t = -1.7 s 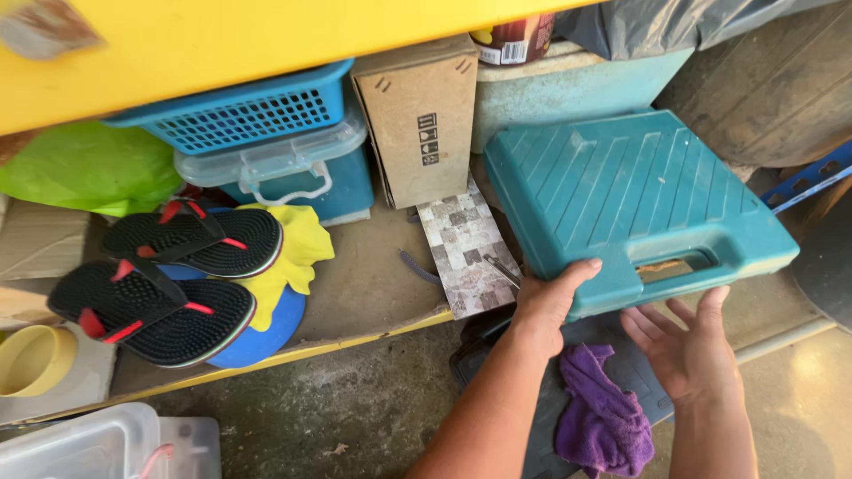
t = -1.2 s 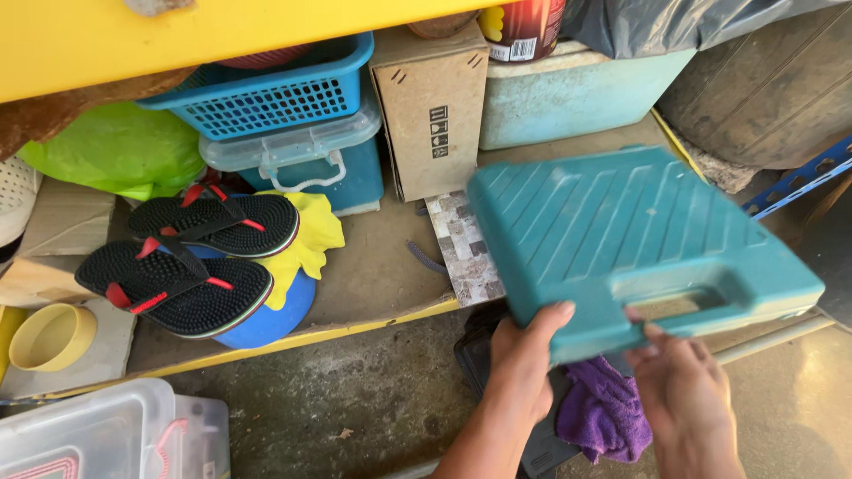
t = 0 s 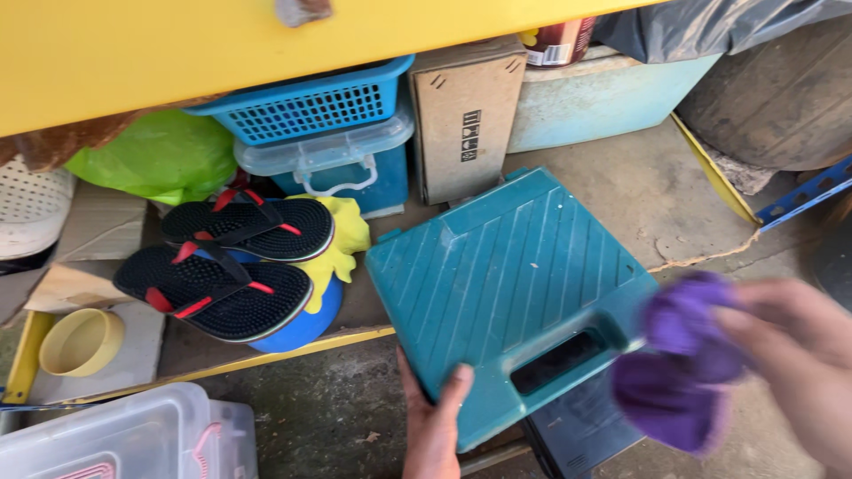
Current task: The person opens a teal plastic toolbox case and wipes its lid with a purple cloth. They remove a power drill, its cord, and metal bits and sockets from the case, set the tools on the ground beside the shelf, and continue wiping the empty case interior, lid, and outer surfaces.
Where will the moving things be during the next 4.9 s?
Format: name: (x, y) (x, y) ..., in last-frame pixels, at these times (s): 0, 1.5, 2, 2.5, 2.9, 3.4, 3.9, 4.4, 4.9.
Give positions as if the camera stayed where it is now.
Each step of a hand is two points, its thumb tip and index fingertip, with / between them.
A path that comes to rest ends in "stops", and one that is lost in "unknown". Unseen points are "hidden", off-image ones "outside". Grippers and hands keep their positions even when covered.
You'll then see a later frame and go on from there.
purple cloth: (679, 362) (505, 272) (437, 268) (524, 205) (379, 270) (481, 229) (459, 230) (438, 230) (412, 230)
left hand: (467, 372)/(401, 352) (440, 355)/(390, 332) (447, 362)/(409, 327) (443, 349)/(392, 329) (439, 352)/(396, 329) (443, 352)/(390, 327) (444, 355)/(388, 327) stops
right hand: (733, 320)/(722, 302) (449, 274)/(444, 246) (376, 302)/(387, 262) (502, 201)/(514, 174) (362, 297)/(345, 265) (483, 243)/(471, 217) (451, 255)/(444, 221) (432, 242)/(421, 216) (404, 247)/(400, 223)

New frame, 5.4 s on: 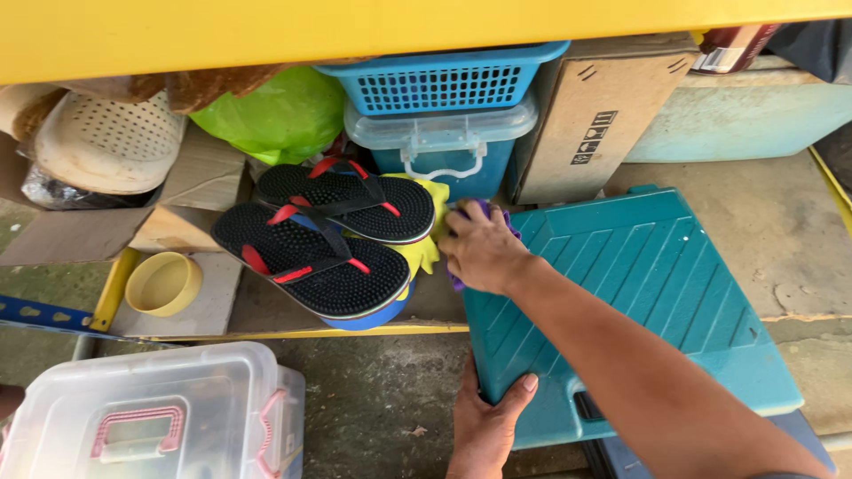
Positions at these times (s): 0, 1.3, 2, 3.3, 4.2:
purple cloth: (477, 237) (641, 324) (653, 369) (578, 476) (600, 350)
left hand: (532, 380)/(485, 347) (513, 342)/(476, 333) (558, 356)/(478, 331) (548, 349)/(474, 329) (539, 354)/(479, 335)
right hand: (447, 268)/(447, 249) (624, 345)/(631, 299) (656, 337)/(671, 326) (610, 464)/(617, 447) (541, 365)/(540, 332)

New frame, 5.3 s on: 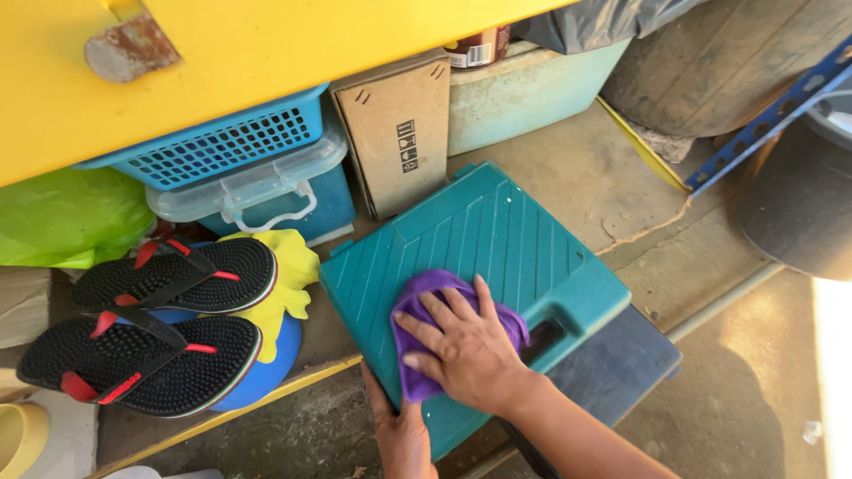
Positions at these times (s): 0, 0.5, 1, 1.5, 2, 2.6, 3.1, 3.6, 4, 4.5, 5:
teal plastic tool case: (473, 295) (463, 305) (462, 302) (472, 301) (471, 309) (475, 306) (472, 310) (476, 313) (489, 309) (493, 299) (461, 276)
purple cloth: (446, 326) (483, 177) (607, 308) (588, 319) (487, 327) (489, 334) (612, 273) (647, 440) (594, 383) (643, 379) (658, 428)
left hand: (410, 367)/(365, 354) (406, 366)/(359, 365) (396, 362)/(358, 364) (405, 371)/(359, 363) (407, 378)/(357, 365) (409, 373)/(357, 363) (412, 390)/(345, 363) (514, 422)/(483, 423) (499, 334)/(459, 324) (425, 157)/(400, 160) (367, 87)/(330, 53)
right hand: (413, 354)/(401, 311) (474, 167)/(489, 166) (593, 293)/(582, 271) (532, 351)/(513, 310) (487, 382)/(453, 328) (480, 391)/(444, 346) (613, 296)/(586, 260) (610, 414)/(610, 405) (530, 419)/(518, 372) (575, 406)/(551, 386) (592, 443)/(558, 416)

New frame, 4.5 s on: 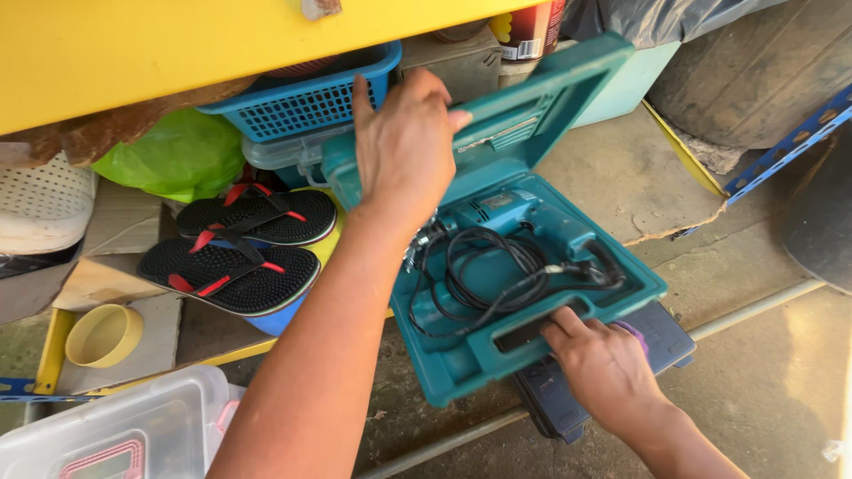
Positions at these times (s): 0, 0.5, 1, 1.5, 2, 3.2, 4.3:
teal plastic tool case: (506, 239) (484, 221) (474, 226) stops
purple cloth: (634, 339) (647, 395) (579, 410) (644, 309) (649, 338) (611, 324) (569, 375)
thick silver anchor bolt: hidden hidden hidden hidden hidden (511, 297) (531, 304)
left hand: (465, 112)/(445, 114) (427, 55)/(402, 25) (410, 147)/(406, 101) (601, 326)/(583, 278) (581, 310)/(578, 290) (523, 314)/(494, 268) (540, 299)/(545, 279)
right hand: (570, 357)/(551, 338) (583, 400)/(556, 377) (577, 429)/(567, 401) (699, 269)/(658, 276) (665, 283)/(629, 277) (585, 330)/(581, 296) (543, 328)/(537, 314)

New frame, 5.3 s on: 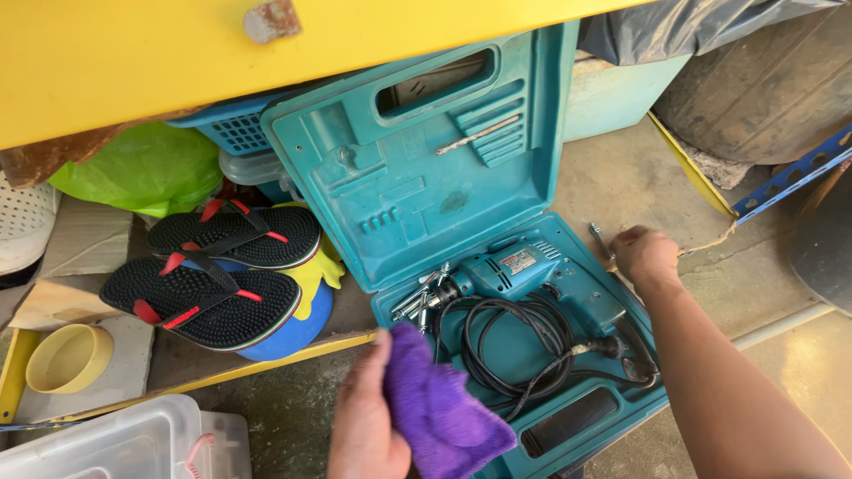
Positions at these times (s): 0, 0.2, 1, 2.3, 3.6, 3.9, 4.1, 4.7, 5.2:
purple cloth: (439, 406) (399, 392) (436, 408) (442, 426) (472, 390) (439, 399) (443, 402) (418, 405) (483, 420)
teal power drill with black cord: (522, 266) (522, 266) (512, 277) (716, 143) (684, 198) stops
thick silver anchor bolt: (600, 243) (604, 244) (623, 247) stops
left hand: (378, 339)/(400, 341) (352, 338)/(372, 339) (413, 356)/(422, 370) (454, 363)/(453, 369) (460, 315)/(472, 304) (421, 338)/(438, 325) (414, 344)/(429, 331) (386, 359)/(395, 349) (472, 389)/(468, 379)
right hand: (609, 239)/(619, 243) (564, 233)/(574, 238) (514, 302)/(479, 241) (710, 182)/(736, 97) (590, 265)/(590, 228) (664, 150)/(668, 136) (604, 150)/(609, 155) (465, 287)/(457, 270) (472, 264)/(472, 256)

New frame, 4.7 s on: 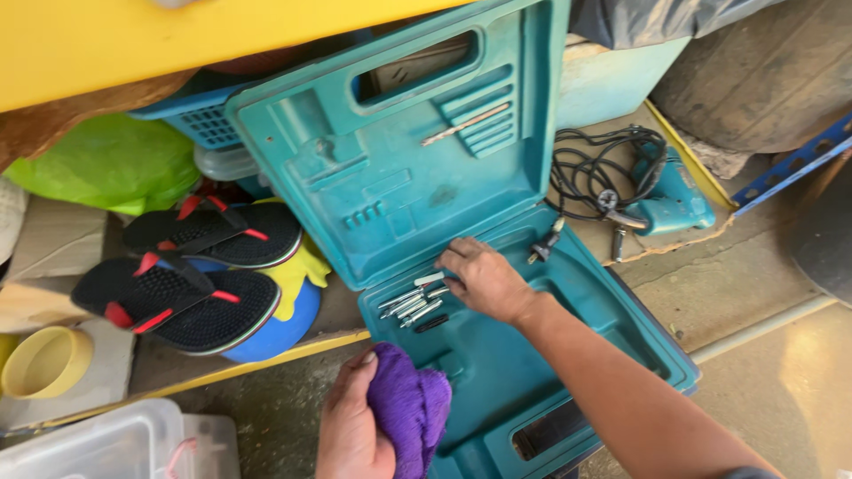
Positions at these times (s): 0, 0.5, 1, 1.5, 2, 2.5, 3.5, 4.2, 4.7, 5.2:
purple cloth: (406, 406) (473, 421) (452, 410) stops
bunch of metal bits and sockets: (411, 307) (411, 307) (419, 301) (417, 302) (413, 298) (503, 309) (630, 246) (634, 215) (632, 210) (635, 220)
silver bolt with yellowish tip: (438, 291) (438, 291) (452, 285) (534, 298) (501, 328) hidden hidden hidden hidden hidden
left hand: (366, 359)/(376, 349) (455, 389)/(453, 379) (432, 338)/(403, 293) (431, 321)/(409, 289) (421, 295)/(408, 282) (511, 297)/(493, 285) (561, 267)/(566, 243) (609, 276)/(608, 253) (467, 273)/(458, 249) (345, 123)/(302, 66)
right hand: (449, 284)/(440, 266) (457, 260)/(458, 252) (467, 294)/(457, 277) (526, 258)/(510, 268) (492, 292)/(480, 287) (517, 279)/(486, 269) (614, 241)/(613, 228) (622, 210)/(641, 196) (615, 219)/(639, 199) (466, 119)/(436, 137)

